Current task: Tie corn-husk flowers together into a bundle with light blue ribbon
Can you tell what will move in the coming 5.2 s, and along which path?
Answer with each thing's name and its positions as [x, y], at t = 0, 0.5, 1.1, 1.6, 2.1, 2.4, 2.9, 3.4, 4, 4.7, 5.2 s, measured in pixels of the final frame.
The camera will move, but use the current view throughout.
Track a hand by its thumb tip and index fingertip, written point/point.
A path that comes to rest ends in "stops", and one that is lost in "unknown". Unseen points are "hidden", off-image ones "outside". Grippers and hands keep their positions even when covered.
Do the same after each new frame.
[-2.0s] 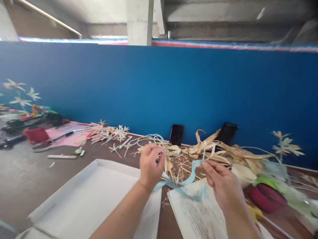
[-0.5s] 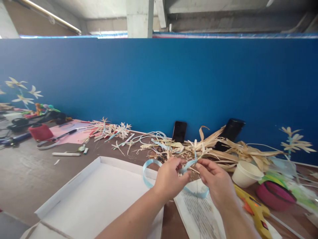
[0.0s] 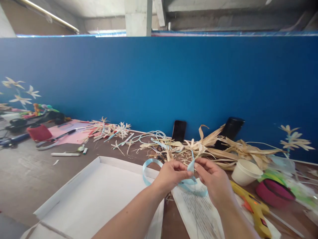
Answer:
light blue ribbon: [191, 168] [183, 164] [182, 167] [146, 176] [145, 176] [144, 177] [144, 176] [145, 176] [179, 182] stops
corn-husk flower on wire stem: [192, 154] [190, 153] [188, 154] [187, 155] [187, 156] [187, 157] [187, 156] [187, 155] [187, 155] [183, 155] [183, 154]
left hand: [195, 173]/[189, 173] [184, 168]/[185, 156] [185, 166]/[187, 159] [186, 164]/[187, 161] [186, 164]/[186, 165] [186, 163]/[187, 166] [183, 159]/[183, 162] [183, 160]/[183, 162] [186, 160]/[185, 162] [180, 160]/[182, 163] [181, 161]/[183, 163]
right hand: [195, 163]/[194, 160] [192, 163]/[191, 160] [190, 164]/[190, 160] [189, 164]/[188, 162] [187, 165]/[187, 164] [186, 165]/[187, 166] [187, 162]/[188, 162] [188, 165]/[189, 162] [190, 166]/[189, 160] [187, 166]/[183, 159] [183, 168]/[184, 159]

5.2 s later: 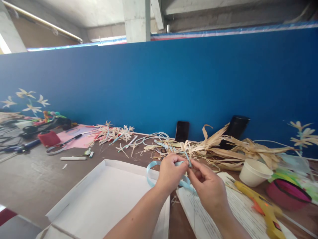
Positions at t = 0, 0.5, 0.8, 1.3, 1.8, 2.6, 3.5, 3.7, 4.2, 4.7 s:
corn-husk flower on wire stem: [188, 155] [188, 155] [187, 154] [186, 153] [189, 153] [190, 153] [189, 155] [189, 155] [191, 157] [196, 156]
left hand: [186, 162]/[188, 164] [186, 162]/[188, 164] [185, 161]/[187, 163] [184, 159]/[186, 161] [186, 159]/[186, 162] [191, 163]/[193, 163] [188, 162]/[189, 166] [188, 162]/[190, 166] [190, 163]/[192, 168] [197, 164]/[196, 165]
right hand: [188, 169]/[189, 160] [190, 168]/[188, 159] [192, 168]/[188, 158] [191, 167]/[188, 158] [192, 167]/[190, 157] [195, 167]/[193, 152] [195, 166]/[191, 162] [194, 166]/[191, 169] [197, 167]/[195, 171] [200, 168]/[198, 170]

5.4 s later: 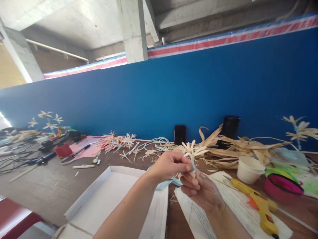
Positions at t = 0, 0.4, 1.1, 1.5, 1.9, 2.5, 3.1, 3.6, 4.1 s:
corn-husk flower on wire stem: [192, 159] [188, 156] [183, 158] [186, 158] [186, 157] [188, 158] [185, 157] [184, 159] [181, 159]
left hand: [195, 167]/[191, 169] [187, 163]/[186, 165] [182, 165]/[182, 166] [187, 164]/[183, 165] [189, 165]/[183, 161] [190, 166]/[189, 164] [186, 163]/[184, 166] [185, 165]/[184, 168] [180, 166]/[177, 169]
right hand: [195, 172]/[193, 175] [191, 166]/[187, 164] [184, 166]/[187, 166] [188, 167]/[189, 168] [189, 166]/[189, 167] [191, 168]/[190, 166] [197, 160]/[190, 161] [184, 163]/[186, 164] [182, 161]/[183, 165]

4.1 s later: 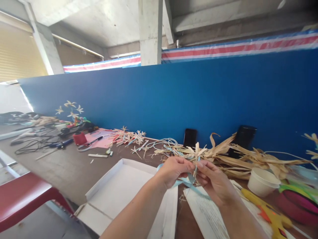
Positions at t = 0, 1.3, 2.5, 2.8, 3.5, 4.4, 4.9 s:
light blue ribbon: [189, 183] [221, 235] outside outside outside outside outside
corn-husk flower on wire stem: [197, 161] [233, 193] [239, 211] [234, 209] [234, 219] [222, 199] [227, 209]
left hand: [198, 167]/[193, 169] [234, 205]/[221, 203] outside/[236, 236] outside/[231, 234] outside [215, 212]/[214, 213] [230, 234]/[217, 225]
right hand: [198, 163]/[198, 166] [236, 195]/[224, 187] [239, 209]/[229, 210] [237, 213]/[225, 208] [238, 222]/[222, 217] [218, 208]/[217, 208] [227, 216]/[231, 221]

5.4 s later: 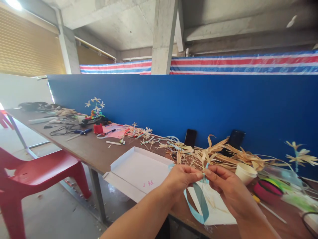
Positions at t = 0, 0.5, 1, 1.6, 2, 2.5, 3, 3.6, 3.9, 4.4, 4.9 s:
light blue ribbon: [201, 198] [200, 199] [200, 200] [198, 202] [198, 202] [198, 203] [193, 207] [197, 211] [198, 208] [191, 204] [191, 201]
left hand: [205, 174]/[201, 177] [205, 172]/[201, 174] [207, 175]/[203, 178] [206, 176]/[202, 179] [207, 176]/[202, 179] [207, 179]/[202, 181] [201, 177]/[200, 179] [201, 176]/[202, 179] [198, 177]/[199, 178] [199, 175]/[198, 175] [207, 174]/[203, 173]
right hand: [206, 171]/[206, 174] [202, 171]/[203, 172] [206, 170]/[211, 175] [207, 171]/[211, 177] [206, 172]/[208, 176] [207, 175]/[207, 177] [207, 175]/[209, 180] [207, 176]/[205, 177] [202, 180]/[201, 176] stops

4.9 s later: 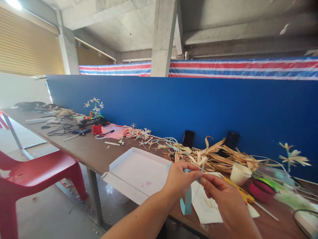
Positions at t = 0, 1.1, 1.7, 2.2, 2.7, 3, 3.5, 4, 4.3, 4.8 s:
light blue ribbon: [187, 199] [196, 200] [188, 203] [193, 176] [198, 170] [199, 170] [197, 169] [194, 172] [192, 172] [190, 176]
corn-husk flower on wire stem: [202, 169] [205, 170] [201, 169] [202, 166] [203, 166] [204, 167] [202, 169] [203, 173] [200, 173] [201, 176]
left hand: [203, 173]/[199, 172] [200, 173]/[194, 178] [196, 174]/[193, 172] [186, 178]/[188, 181] [193, 161]/[189, 168] [195, 159]/[190, 166] [196, 156]/[190, 160] [191, 160]/[185, 163] [190, 162]/[184, 163] [190, 166]/[183, 165]
right hand: [200, 177]/[197, 176] [202, 179]/[201, 177] [199, 176]/[197, 175] [201, 171]/[201, 172] [201, 175]/[200, 174] [202, 175]/[201, 175] [200, 179]/[199, 179] [201, 182]/[201, 182] [199, 184]/[199, 185] [201, 188]/[201, 192]

